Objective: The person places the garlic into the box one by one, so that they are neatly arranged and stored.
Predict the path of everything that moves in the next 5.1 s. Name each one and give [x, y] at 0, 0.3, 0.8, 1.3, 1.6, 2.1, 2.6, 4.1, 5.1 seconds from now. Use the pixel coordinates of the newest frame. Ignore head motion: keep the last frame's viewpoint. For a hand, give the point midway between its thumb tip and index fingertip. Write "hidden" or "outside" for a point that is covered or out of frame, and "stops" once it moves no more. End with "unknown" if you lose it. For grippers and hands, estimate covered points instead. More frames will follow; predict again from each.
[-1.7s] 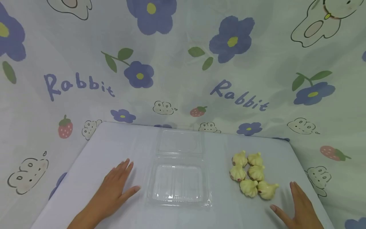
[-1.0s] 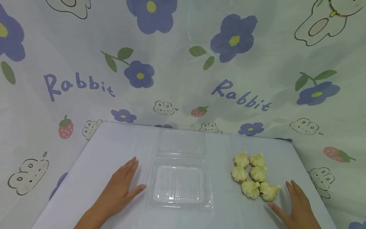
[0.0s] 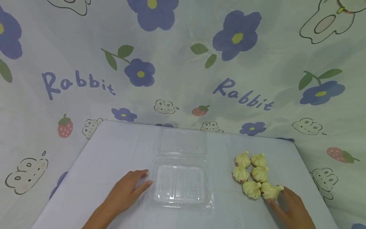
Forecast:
right hand: [272, 196] [270, 199] [271, 197] [271, 197] [271, 197] [271, 197] [270, 198] [271, 198] [263, 193]

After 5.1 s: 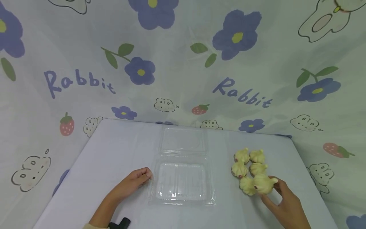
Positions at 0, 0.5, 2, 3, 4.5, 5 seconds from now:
white garlic bulb: [264, 184] [259, 183] [213, 166] [190, 163] [164, 165] [164, 167]
right hand: [262, 188] [257, 187] [213, 170] [189, 166] [162, 167] [162, 169]

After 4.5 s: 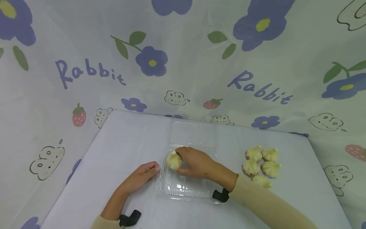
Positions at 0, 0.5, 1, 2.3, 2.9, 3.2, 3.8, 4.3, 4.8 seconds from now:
right hand: [172, 163] [172, 165] [173, 168] [175, 172] [176, 171] [177, 171] [182, 170] [185, 168] [191, 166]

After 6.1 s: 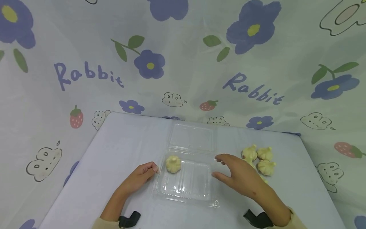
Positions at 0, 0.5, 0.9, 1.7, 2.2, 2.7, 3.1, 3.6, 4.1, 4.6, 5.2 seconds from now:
right hand: [211, 169] [215, 169] [221, 171] [235, 174] [248, 173] [260, 177] [260, 181] [258, 183] stops

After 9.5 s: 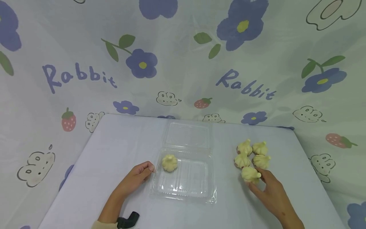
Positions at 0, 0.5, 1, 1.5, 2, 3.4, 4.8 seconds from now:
white garlic bulb: [250, 174] [243, 174] [234, 173] [220, 172] [206, 177] [174, 181] [168, 181]
right hand: [249, 177] [242, 176] [232, 175] [219, 175] [205, 180] [170, 183] [162, 184]

